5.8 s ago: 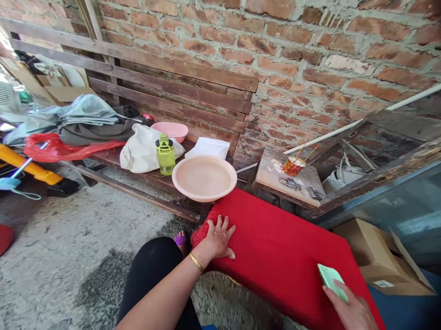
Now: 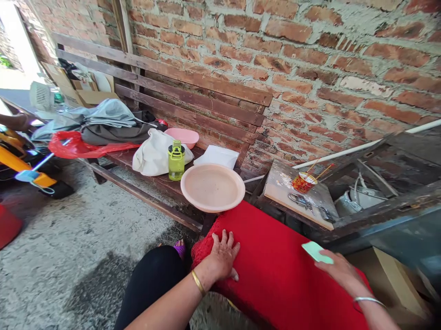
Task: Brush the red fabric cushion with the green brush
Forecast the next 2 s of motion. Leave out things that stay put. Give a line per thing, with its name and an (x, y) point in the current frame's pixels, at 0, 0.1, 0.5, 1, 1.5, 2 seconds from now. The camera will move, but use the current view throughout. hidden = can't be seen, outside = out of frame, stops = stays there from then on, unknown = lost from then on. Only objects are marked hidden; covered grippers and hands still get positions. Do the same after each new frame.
light green brush: hidden (278, 236) (287, 238) (337, 268) (291, 253) (348, 305)

